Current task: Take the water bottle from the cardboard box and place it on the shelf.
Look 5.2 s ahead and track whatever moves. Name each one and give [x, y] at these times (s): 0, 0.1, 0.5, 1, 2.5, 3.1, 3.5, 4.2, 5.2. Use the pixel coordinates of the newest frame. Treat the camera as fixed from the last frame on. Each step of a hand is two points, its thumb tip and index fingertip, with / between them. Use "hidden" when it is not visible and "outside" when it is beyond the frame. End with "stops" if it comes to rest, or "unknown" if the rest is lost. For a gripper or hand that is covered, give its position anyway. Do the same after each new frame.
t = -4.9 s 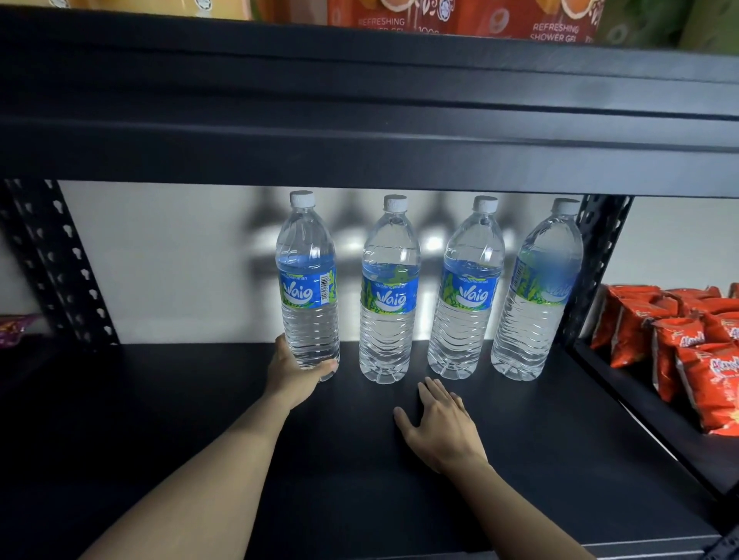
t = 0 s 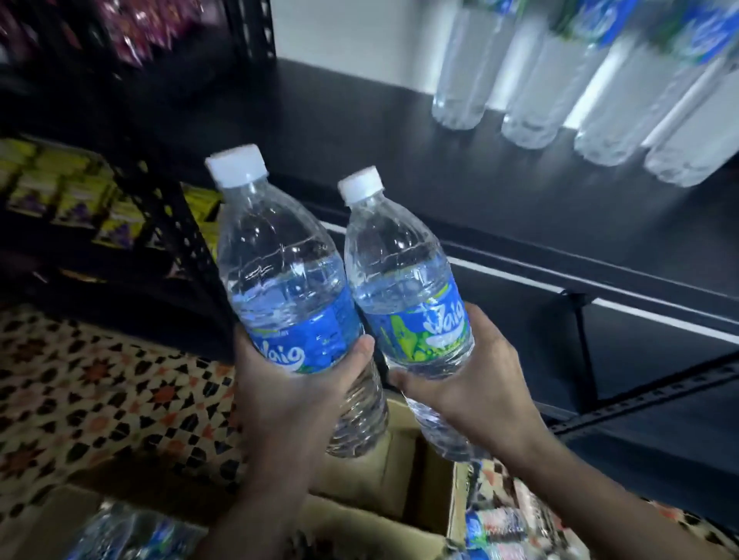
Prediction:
clear water bottle with blue label: hidden [286, 242] [338, 35] outside outside outside outside outside outside
clear water bottle with blue label: [413, 314] [430, 259] [513, 48] outside outside stops
right hand: [391, 375]/[426, 304] [393, 338]/[437, 263] [424, 160]/[486, 108] [406, 44]/[461, 13] [347, 60]/[402, 55] [351, 58]/[405, 53] [369, 124]/[398, 112] [369, 123]/[406, 107] [372, 122]/[412, 109]

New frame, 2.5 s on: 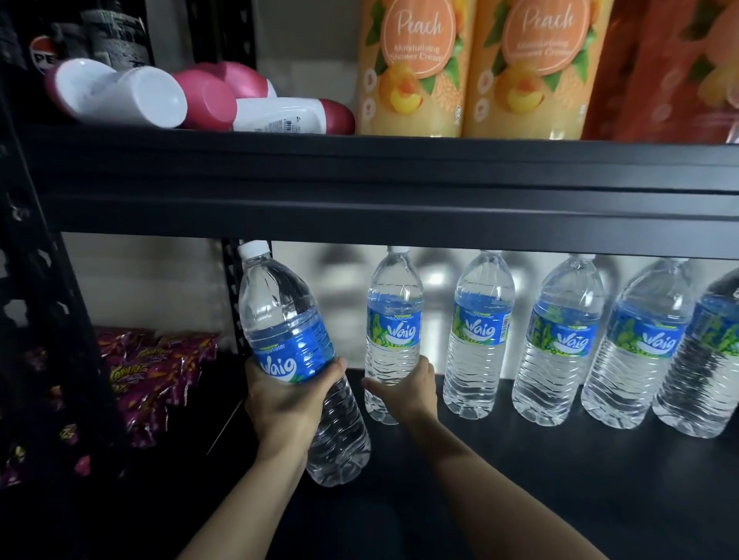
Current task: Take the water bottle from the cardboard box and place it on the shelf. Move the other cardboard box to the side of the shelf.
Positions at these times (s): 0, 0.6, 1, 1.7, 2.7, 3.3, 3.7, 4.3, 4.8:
clear water bottle with blue label: [298, 356] [297, 351] [309, 329] [311, 324] [307, 318] [308, 323] [319, 333] hidden hidden
left hand: [339, 361]/[287, 351] [337, 357]/[284, 344] [347, 337]/[295, 322] [342, 366]/[296, 340] [336, 387]/[303, 365] [333, 408]/[281, 376] [347, 507]/[334, 483] unknown
right hand: [365, 382]/[410, 361] [367, 376]/[410, 356] [396, 437]/[416, 408] [398, 440]/[424, 404] [400, 437]/[430, 404] [407, 440]/[425, 416] [412, 494]/[411, 449] outside unknown

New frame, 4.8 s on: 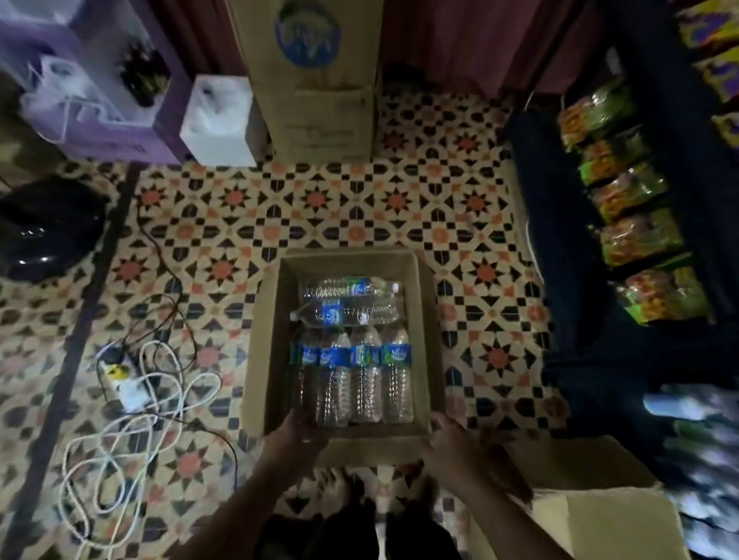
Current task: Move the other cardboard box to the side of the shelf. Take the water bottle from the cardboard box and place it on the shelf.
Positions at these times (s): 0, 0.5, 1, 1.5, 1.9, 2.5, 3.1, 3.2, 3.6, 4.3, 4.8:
clear water bottle with blue label: [367, 372] [367, 372] [368, 358] [368, 361] [358, 363] [361, 364] [362, 350] [369, 341] [634, 262] hidden hidden
clear water bottle with blue label: [397, 372] [397, 372] [395, 360] [395, 362] [388, 363] [389, 365] [400, 356] [411, 346] [635, 350] hidden hidden
left hand: [332, 436]/[315, 429] [375, 387]/[352, 374] [392, 374]/[347, 372] [378, 382]/[356, 382] [362, 391]/[339, 375] [371, 388]/[340, 373] [369, 384]/[340, 365] [374, 377]/[347, 355] [553, 373]/[504, 299] unknown
right hand: [419, 440]/[425, 413] [382, 386]/[406, 373] [394, 383]/[409, 376] [393, 394]/[412, 374] [366, 380]/[402, 373] [366, 375]/[393, 374] [382, 370]/[420, 359] [386, 366]/[428, 351] [540, 382]/[600, 358] unknown

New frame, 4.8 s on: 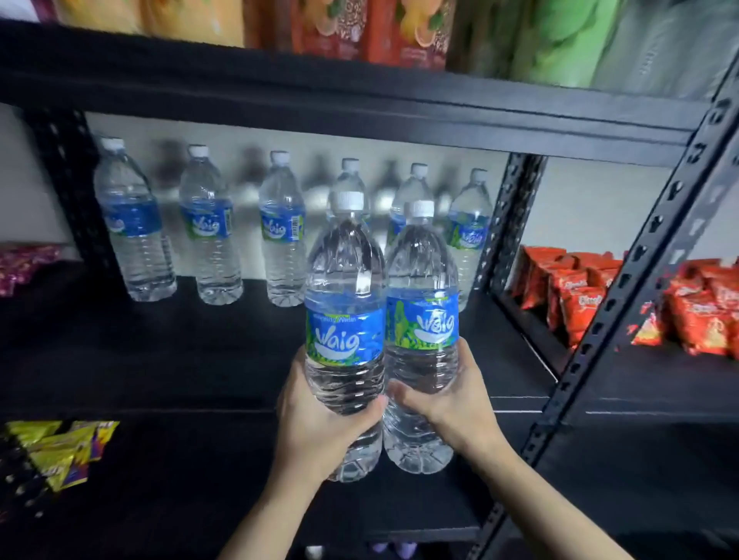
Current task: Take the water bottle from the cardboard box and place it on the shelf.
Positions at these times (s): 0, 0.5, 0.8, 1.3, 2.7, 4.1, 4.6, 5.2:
clear water bottle with blue label: [345, 335] [393, 274] [404, 265] [418, 260] [434, 252] [420, 253] stops
clear water bottle with blue label: [420, 333] [446, 280] [470, 264] stops
left hand: [385, 406]/[337, 352] [419, 334]/[374, 292] [419, 325]/[377, 285] [428, 316]/[386, 277] [442, 300]/[403, 260] [429, 314]/[399, 286] [429, 311]/[396, 285] [433, 308]/[395, 285]
right hand: [391, 389]/[425, 341] [419, 311]/[456, 282] [441, 284]/[480, 264] [449, 294]/[484, 271] [456, 338]/[481, 324] stops

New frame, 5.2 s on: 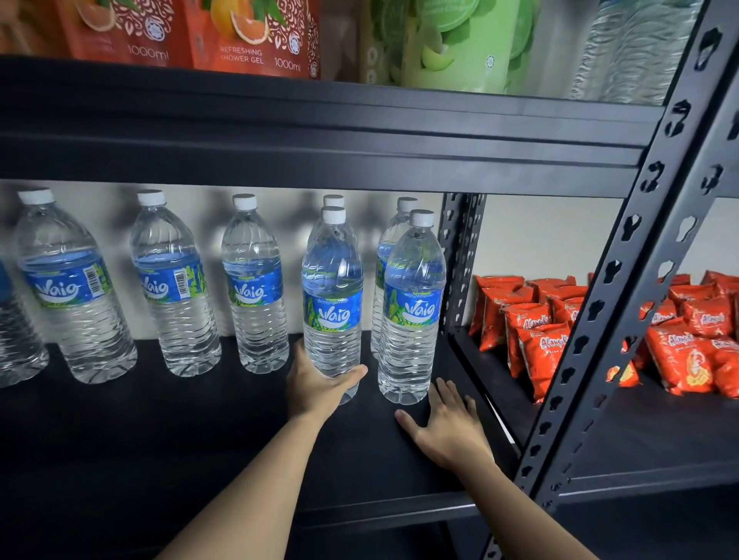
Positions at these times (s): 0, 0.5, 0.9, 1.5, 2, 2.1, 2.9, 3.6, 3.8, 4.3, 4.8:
left hand: [365, 368]/[321, 340] [349, 402]/[293, 362] [143, 497]/[143, 469] unknown
right hand: [400, 408]/[432, 377] [400, 408]/[427, 407] [227, 471]/[235, 455] unknown

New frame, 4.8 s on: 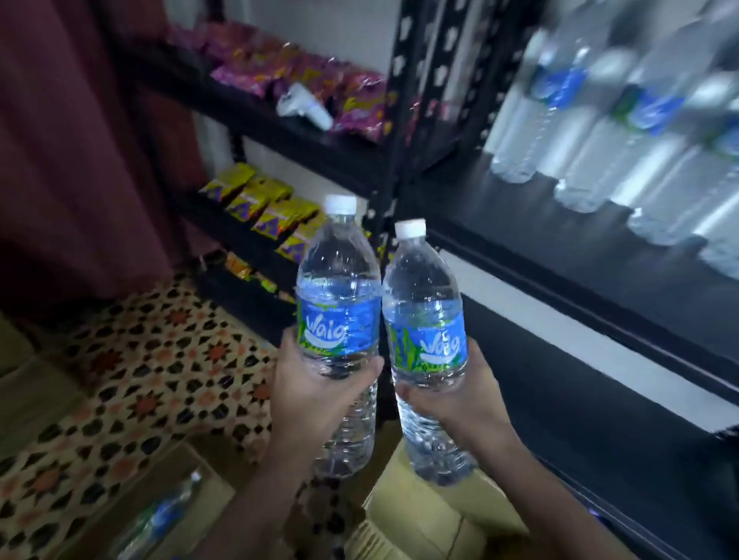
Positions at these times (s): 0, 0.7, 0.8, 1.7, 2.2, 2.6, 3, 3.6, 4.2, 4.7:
clear water bottle with blue label: [339, 335] outside outside [733, 176] [731, 167] [725, 168] [736, 167] outside [724, 174] [706, 178]
clear water bottle with blue label: [427, 349] outside outside outside outside outside outside stops
left hand: [380, 370]/[331, 333] outside outside outside/[715, 176] outside/[718, 168] outside/[709, 168] outside/[716, 163] outside/[729, 168] outside/[703, 164] [717, 246]/[664, 195]
right hand: [398, 393]/[432, 345] outside outside outside outside outside outside outside [738, 311]/outside [736, 312]/outside

